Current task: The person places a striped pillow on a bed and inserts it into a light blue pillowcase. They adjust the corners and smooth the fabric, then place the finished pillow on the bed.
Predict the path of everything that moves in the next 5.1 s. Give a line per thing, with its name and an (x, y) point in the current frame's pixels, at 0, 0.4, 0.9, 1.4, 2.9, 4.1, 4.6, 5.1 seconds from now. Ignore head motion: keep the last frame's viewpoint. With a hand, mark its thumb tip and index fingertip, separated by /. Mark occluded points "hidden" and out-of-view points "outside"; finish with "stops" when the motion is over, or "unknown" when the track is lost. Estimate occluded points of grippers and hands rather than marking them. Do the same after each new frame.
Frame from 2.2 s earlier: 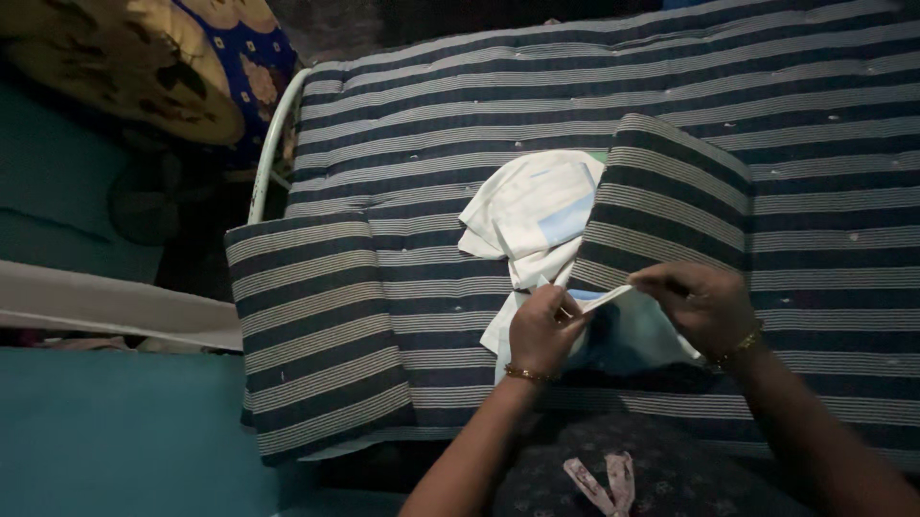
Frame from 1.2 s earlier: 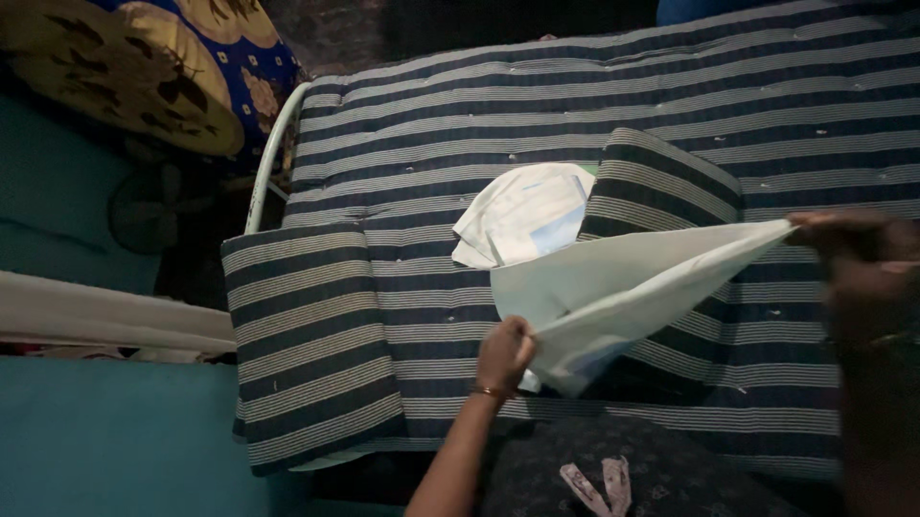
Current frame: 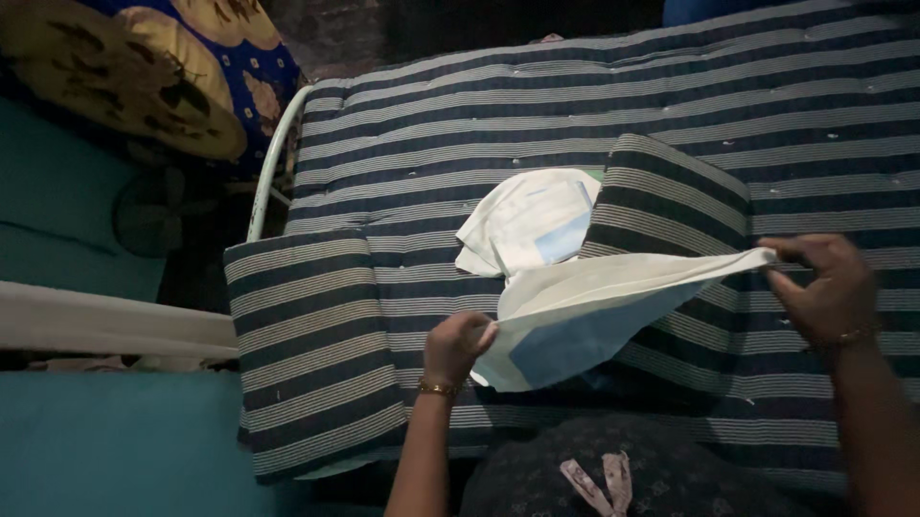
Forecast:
light blue and white pillowcase: (604, 313) (593, 317) (621, 328) (662, 362) (596, 363) (584, 414) (587, 432) (604, 425)
left hand: (495, 326)/(485, 321) (486, 310)/(480, 309) (505, 342)/(509, 338) (543, 386)/(539, 376) (469, 315)/(475, 300) (535, 384)/(551, 381) (530, 402)/(539, 396) (531, 401)/(549, 382)
right hand: (769, 271)/(776, 253) (750, 269)/(756, 263) (780, 265)/(784, 262) (821, 371)/(835, 346) (730, 368)/(732, 354) (611, 393)/(611, 373) (621, 473)/(619, 467) (644, 394)/(644, 385)

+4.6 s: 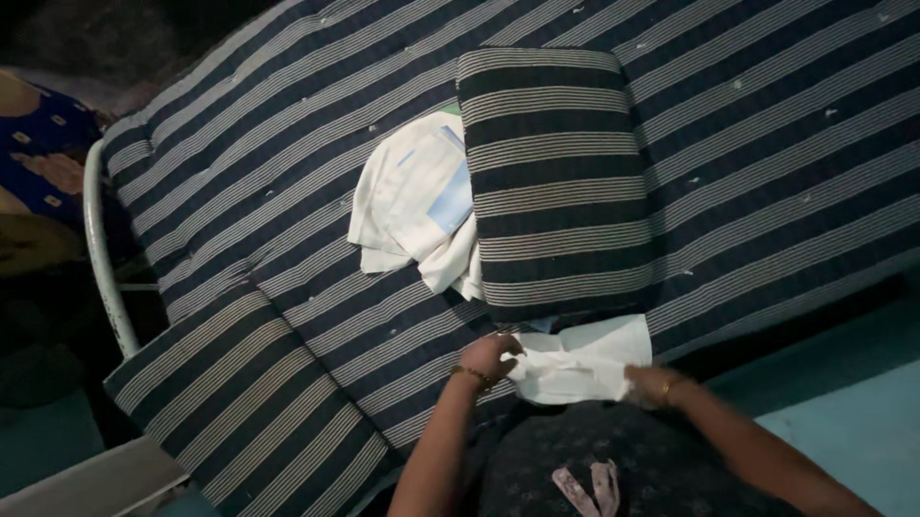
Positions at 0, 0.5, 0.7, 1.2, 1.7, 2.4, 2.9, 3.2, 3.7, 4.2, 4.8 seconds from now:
left hand: (514, 363)/(519, 353) (515, 359)/(524, 333) (482, 343)/(492, 337) (470, 347)/(468, 354) (498, 382)/(499, 382) (481, 375)/(487, 375) (487, 379)/(490, 378) (482, 384)/(483, 384) (483, 375)/(490, 372) (481, 365)/(488, 361) (482, 344)/(481, 342)
right hand: (623, 381)/(620, 375) (614, 308)/(610, 299) (646, 311)/(636, 304) (676, 309)/(664, 305) (658, 370)/(652, 356) (662, 359)/(638, 347) (655, 332)/(649, 329) (639, 335)/(623, 321) (656, 353)/(634, 350) (653, 358)/(640, 342) (598, 340)/(590, 314)

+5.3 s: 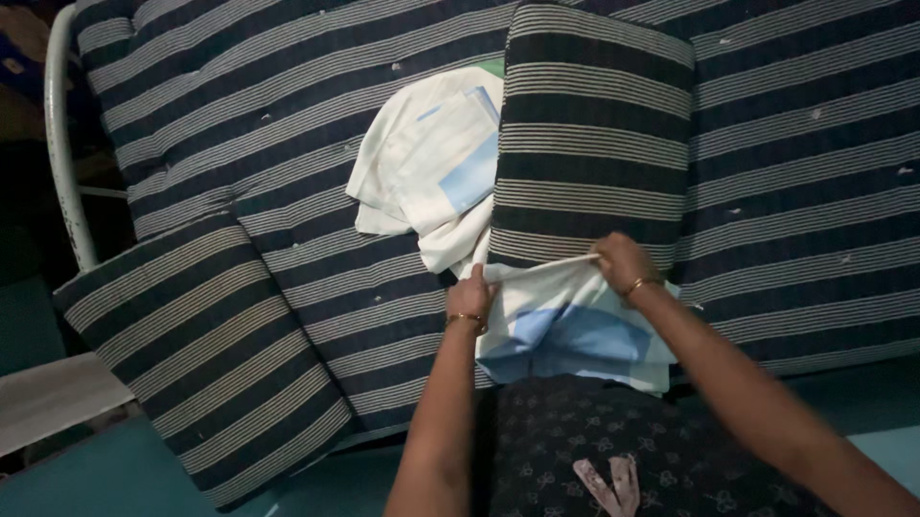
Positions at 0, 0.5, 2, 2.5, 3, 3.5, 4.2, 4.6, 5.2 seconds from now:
light blue and white pillowcase: (568, 323) (563, 318) (569, 290) (552, 332) (522, 327) (536, 332) (536, 330) (535, 330) (530, 308)
dark striped pillow: (591, 158) (591, 158) (578, 144) (574, 83) (524, 71) (507, 64) (510, 66) (515, 66) (531, 51)
left hand: (495, 287)/(478, 273) (471, 257)/(457, 256) (595, 281)/(555, 234) (465, 254)/(476, 187) (413, 231)/(415, 188) (426, 223)/(397, 185) (432, 206)/(399, 189) (439, 204)/(407, 195) (457, 202)/(435, 161)
right hand: (592, 260)/(591, 259) (618, 285)/(617, 282) (660, 240)/(642, 225) (537, 231)/(526, 191) (460, 241)/(456, 170) (456, 283)/(450, 245) (447, 283)/(434, 247) (457, 262)/(455, 255) (476, 236)/(465, 211)

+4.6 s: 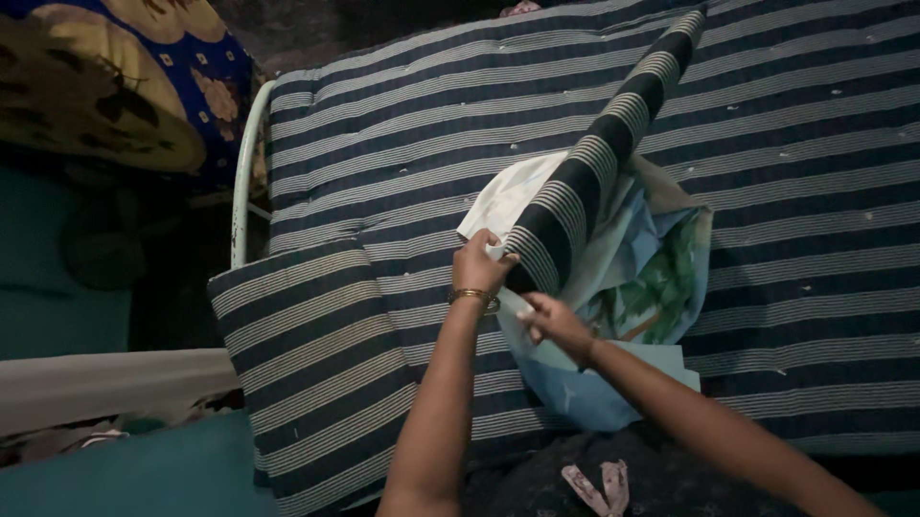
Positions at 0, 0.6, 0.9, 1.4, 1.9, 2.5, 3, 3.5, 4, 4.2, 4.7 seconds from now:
light blue and white pillowcase: (586, 385) (587, 357) (586, 358) (578, 347) (573, 346) (592, 330) (608, 340) (618, 341) (621, 363) (618, 362) (622, 370)
dark striped pillow: (592, 164) (608, 154) (620, 160) (628, 164) (640, 170) (650, 199) (642, 224) (646, 228) stops
left hand: (518, 257)/(492, 246) (536, 255)/(523, 221) (542, 267)/(527, 255) (530, 253)/(535, 244) (553, 224)/(544, 218) (623, 232)/(619, 220) (621, 300)/(617, 281) (656, 288)/(647, 278) (534, 304)/(533, 306) (529, 321)/(526, 306) (552, 328)/(543, 298)
right hand: (520, 314)/(517, 310) (546, 287)/(539, 266) (562, 281)/(550, 275) (574, 272)/(571, 266) (571, 265)/(576, 259) (653, 270)/(652, 264) (709, 317)/(705, 306) (715, 323)/(716, 308) (736, 319)/(737, 311) (664, 339)/(667, 307) (598, 346)/(590, 328)

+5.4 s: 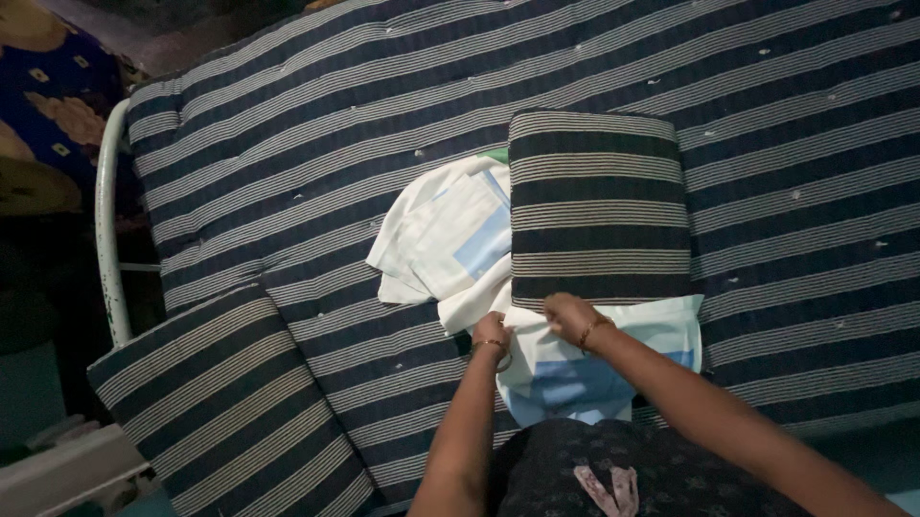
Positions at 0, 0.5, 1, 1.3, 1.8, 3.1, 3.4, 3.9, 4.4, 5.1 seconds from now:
light blue and white pillowcase: (589, 362) (584, 351) (594, 348) (609, 339) (640, 357) (694, 370) (667, 370) (653, 375) (702, 371) (659, 369)
dark striped pillow: (599, 225) (599, 225) (600, 216) (601, 211) (617, 193) (672, 198) (631, 191) (608, 236) (607, 281) (445, 320)
left hand: (514, 328)/(504, 317) (506, 302)/(501, 293) (529, 303)/(534, 299) (570, 287)/(566, 293) (607, 272)/(611, 267) (673, 300)/(662, 272) (633, 234)/(573, 222) (602, 269)/(564, 245) (615, 332)/(584, 336) (462, 349)/(442, 346)
right hand: (553, 326)/(552, 317) (545, 293)/(545, 288) (569, 286)/(569, 278) (571, 324)/(583, 260) (654, 277)/(680, 227) (702, 271)/(733, 234) (673, 303)/(685, 272) (670, 356)/(679, 313) (725, 395)/(710, 349) (582, 356)/(557, 324)

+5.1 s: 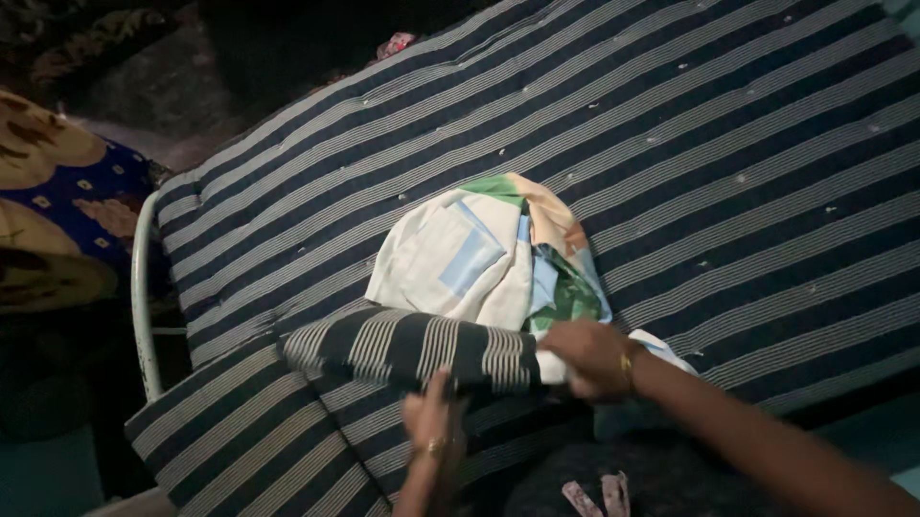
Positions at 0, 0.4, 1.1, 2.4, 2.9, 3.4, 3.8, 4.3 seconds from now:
light blue and white pillowcase: (644, 385) (621, 357) (629, 362) (574, 351) (573, 355) (572, 356) (584, 356) (591, 346)
dark striped pillow: (424, 352) (467, 273) (461, 255) stops
left hand: (460, 379)/(442, 379) (505, 296)/(489, 276) (562, 328)/(555, 316) (512, 343)/(502, 350) (497, 370)/(488, 368) (498, 369)/(488, 367) (501, 371)/(492, 368) (504, 370)/(497, 367)
right hand: (569, 377)/(541, 348) (572, 266)/(560, 226) (628, 304)/(622, 303) (628, 303)/(626, 273) (620, 341)/(598, 318) (608, 348)/(582, 338) (628, 357)/(628, 355) (650, 291)/(642, 284)

